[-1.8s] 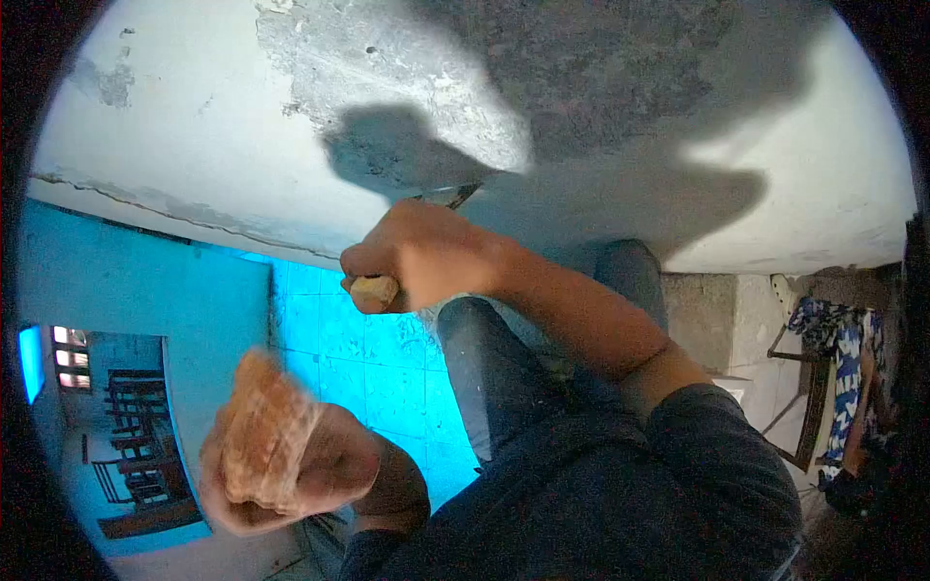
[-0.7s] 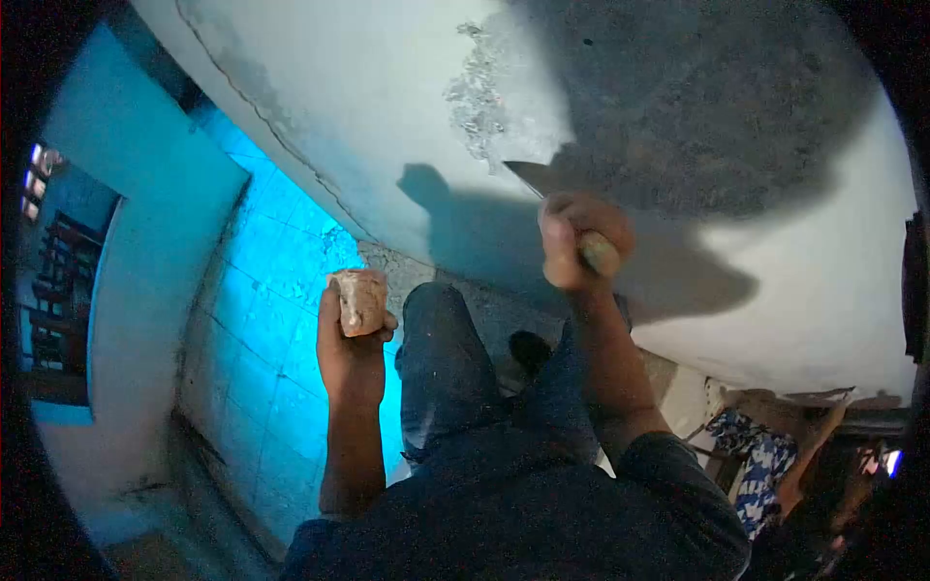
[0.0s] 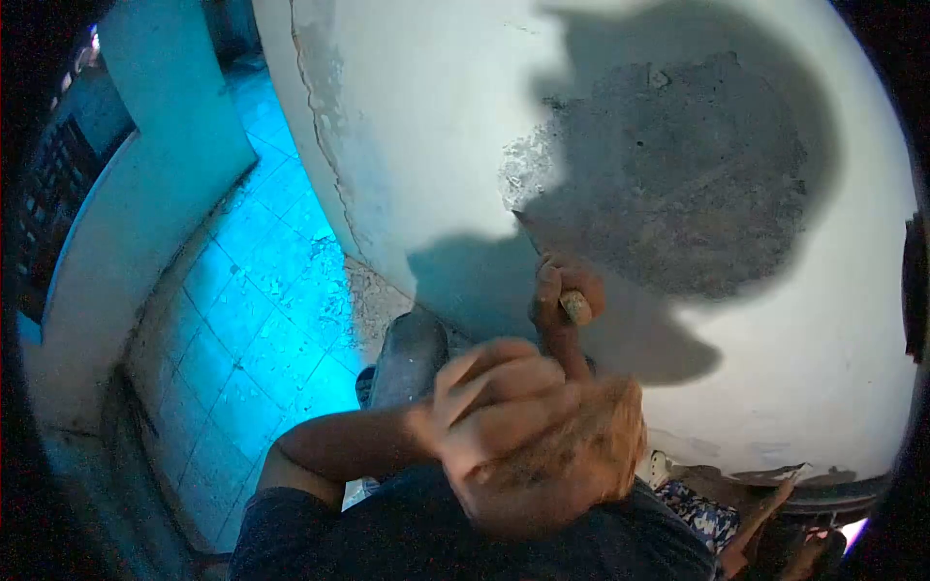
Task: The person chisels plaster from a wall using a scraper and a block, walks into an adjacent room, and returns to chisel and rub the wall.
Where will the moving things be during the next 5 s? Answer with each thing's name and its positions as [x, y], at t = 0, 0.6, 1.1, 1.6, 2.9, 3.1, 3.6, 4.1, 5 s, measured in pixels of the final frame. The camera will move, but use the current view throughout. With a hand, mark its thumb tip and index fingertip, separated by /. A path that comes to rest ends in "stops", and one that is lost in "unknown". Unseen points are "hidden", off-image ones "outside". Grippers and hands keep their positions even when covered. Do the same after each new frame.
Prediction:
orange brick fragment: [581, 443] [617, 407] [606, 330] [592, 339] [605, 355] [578, 319] [570, 388] [575, 377] [576, 336]
metal scraper with wooden handle: [549, 263] [539, 260] [530, 255] [541, 262] [538, 261] [514, 255] [542, 270] [525, 261] [524, 239]
left hand: [567, 426]/[566, 360] [576, 415]/[629, 385] [591, 376]/[647, 348] [584, 410]/[638, 376] [584, 406]/[627, 376] [569, 373]/[610, 337] [562, 419]/[598, 387] [566, 393]/[582, 356] [565, 385]/[567, 313]
right hand: [554, 263]/[550, 275] [549, 286]/[546, 294] [562, 276]/[559, 285] [561, 276]/[557, 285] [564, 274]/[557, 277] [556, 274]/[550, 277] [555, 280]/[549, 280] [560, 284]/[552, 283] [567, 272]/[555, 267]

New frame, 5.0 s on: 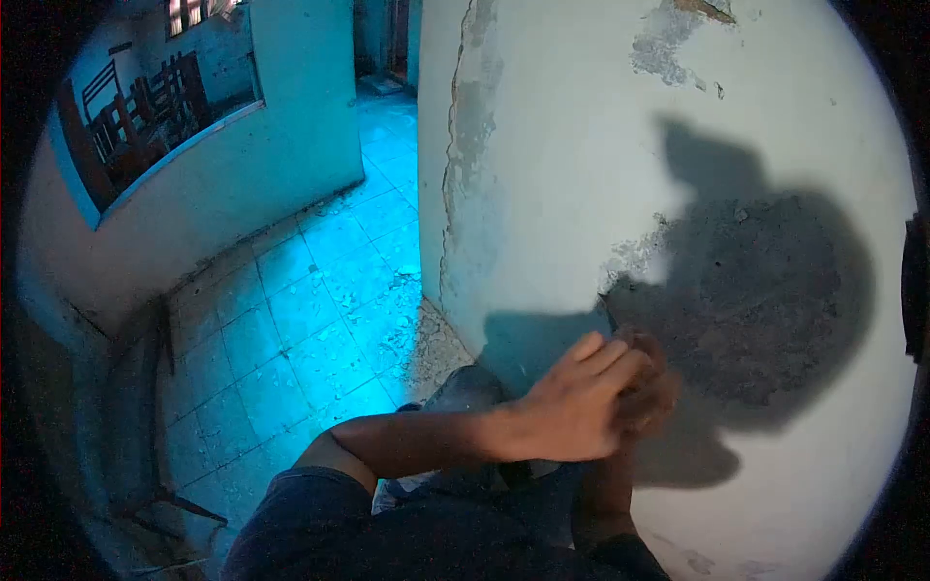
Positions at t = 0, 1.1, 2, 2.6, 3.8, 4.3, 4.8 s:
orange brick fragment: [650, 395] [638, 402] [628, 376] [646, 412] [651, 419] [648, 421] [641, 396]
metal scraper with wooden handle: [616, 322] [594, 321] [593, 312] [626, 320] [619, 324] [606, 321] [610, 321]
left hand: [629, 435]/[649, 375] [626, 426]/[647, 372] [617, 407]/[640, 366] [630, 445]/[672, 411] [620, 444]/[650, 411] [617, 445]/[648, 404] [616, 439]/[651, 402]
right hand: [643, 356]/[633, 351] [623, 347]/[612, 339] [612, 330]/[602, 329] [626, 333]/[622, 348] [635, 353]/[620, 352] [619, 344]/[604, 354] [605, 339]/[603, 348]

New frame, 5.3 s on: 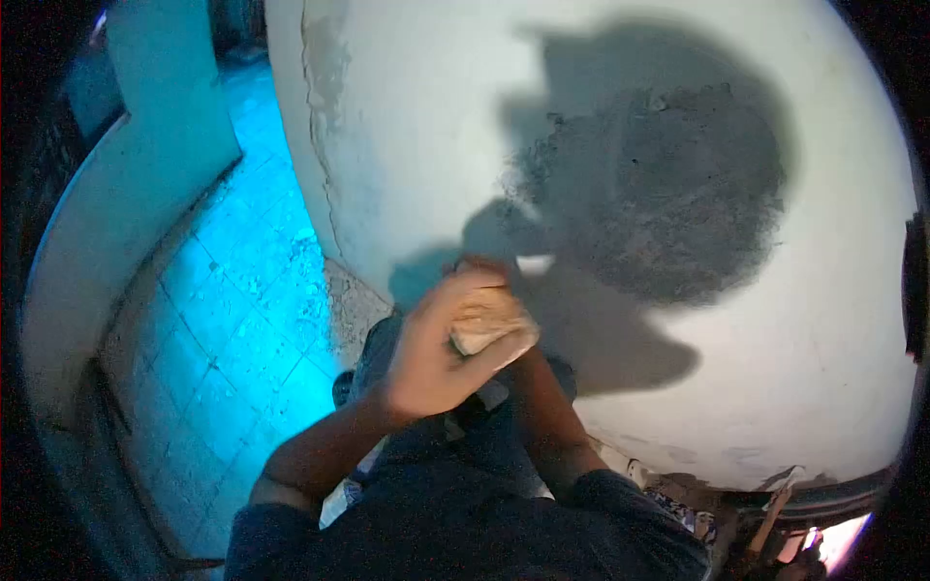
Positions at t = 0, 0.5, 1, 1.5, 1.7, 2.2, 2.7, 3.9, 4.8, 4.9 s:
orange brick fragment: [491, 322] [375, 344] [440, 354] [441, 355] [435, 355] [435, 351] [424, 348] [697, 405] hidden hidden
metal scraper with wooden handle: [574, 293] [633, 351] [720, 355] [675, 326] [689, 333] [693, 340] [673, 345] [764, 222] [726, 208] [725, 209]
left hand: [509, 338]/[498, 287] [379, 334]/[373, 320] [448, 344]/[436, 327] [445, 347]/[437, 326] [442, 350]/[431, 329] [442, 345]/[431, 324] [409, 328]/[421, 324] [689, 410]/[699, 345] [805, 427]/[832, 411] [799, 434]/[827, 419]
right hand: [493, 272]/[474, 263] [648, 341]/[650, 327] [724, 411]/[721, 392] [666, 321]/[673, 329] [686, 304]/[681, 318] [721, 335]/[710, 350] [711, 352]/[707, 344] [809, 262]/[784, 266] [756, 249]/[736, 265] [754, 249]/[734, 267]

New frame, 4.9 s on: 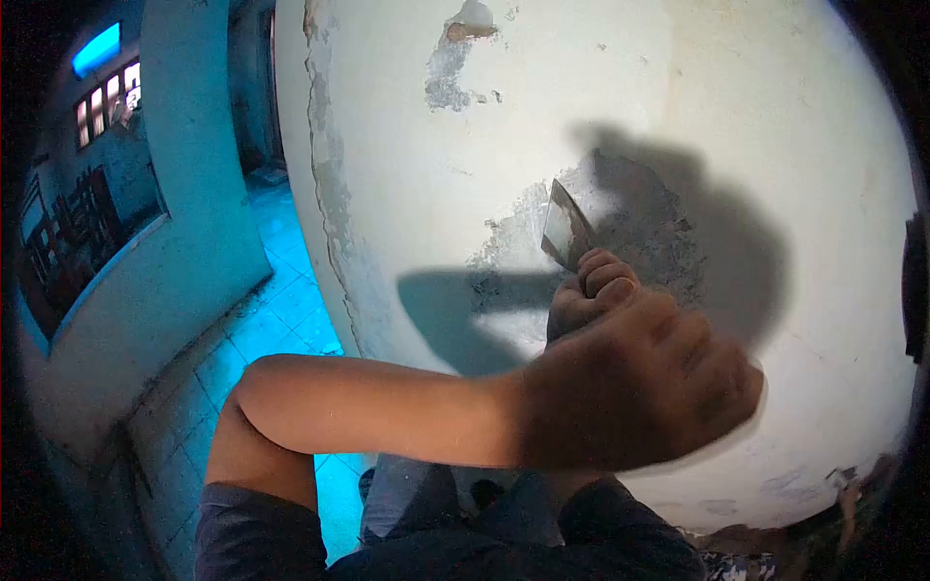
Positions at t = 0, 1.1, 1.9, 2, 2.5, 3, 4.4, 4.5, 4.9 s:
metal scraper with wooden handle: [581, 248] [571, 243] [564, 242] [565, 242] [561, 244] [560, 237] [532, 228] [541, 234] [557, 242]
left hand: [698, 401]/[721, 374] [671, 406]/[697, 364] [684, 384]/[688, 361] [687, 389]/[692, 370] [677, 380]/[682, 358] [674, 380]/[677, 362] [637, 370]/[653, 339] [632, 368]/[648, 340] [672, 395]/[663, 374]
right hand: [617, 268]/[609, 290] [606, 272]/[595, 302] [576, 270]/[581, 293] [582, 268]/[584, 293] [589, 264]/[581, 299] [587, 259]/[586, 293] [574, 252]/[570, 291] [579, 257]/[575, 295] [589, 257]/[586, 295]

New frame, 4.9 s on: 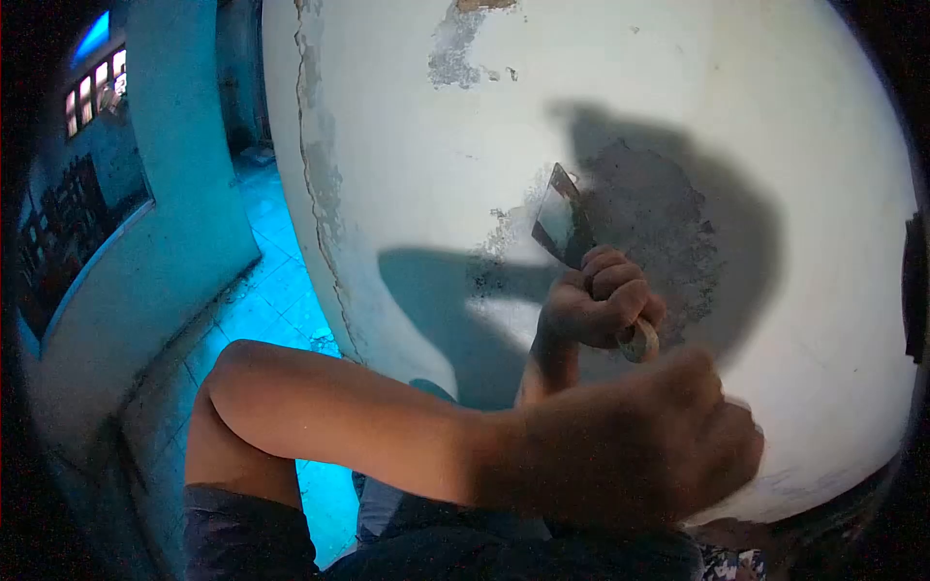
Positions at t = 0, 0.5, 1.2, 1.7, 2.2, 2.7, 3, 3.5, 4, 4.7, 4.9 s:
orange brick fragment: hidden hidden [462, 374] [669, 402] hidden hidden hidden hidden hidden hidden hidden
metal scraper with wooden handle: [580, 247] [580, 243] [590, 271] [587, 257] [579, 251] [577, 255] [574, 257] [549, 255] [547, 258] [557, 263] [534, 254]
left hand: [705, 438]/[700, 417] [707, 432]/[699, 415] [504, 389]/[460, 329] [646, 429]/[683, 412] [662, 411]/[689, 382] [675, 431]/[700, 406] [694, 463]/[717, 439] [649, 457]/[682, 433] [639, 407]/[658, 378] [633, 412]/[655, 386] [621, 384]/[646, 359]
right hand: [615, 267]/[609, 309] [624, 263]/[607, 302] [640, 294]/[621, 320] [628, 292]/[604, 307] [570, 265]/[572, 288] [598, 288]/[592, 299] [597, 277]/[584, 300] [549, 288]/[554, 290] [583, 292]/[568, 309] [551, 309]/[569, 318] [552, 301]/[544, 311]

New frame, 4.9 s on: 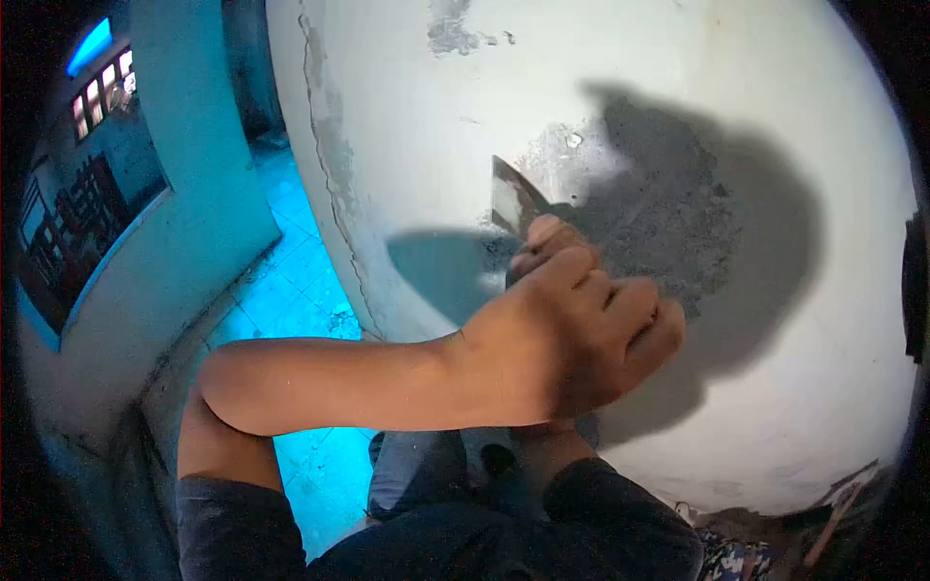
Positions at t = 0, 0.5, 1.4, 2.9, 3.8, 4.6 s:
orange brick fragment: hidden hidden [377, 424] [422, 438] [392, 412] [403, 376]
metal scraper with wooden handle: [533, 216] [536, 218] [533, 423] [534, 472] [530, 366] [530, 310]
left hand: [617, 350]/[643, 324] [613, 388]/[655, 365] [358, 405]/[372, 408] [401, 419]/[418, 418] [372, 393]/[390, 396] [404, 371]/[397, 340]
right hand: [553, 265]/[545, 275] [540, 250]/[547, 254] [518, 417]/[532, 406] [515, 473]/[524, 468] [552, 352]/[552, 345] [520, 313]/[524, 311]

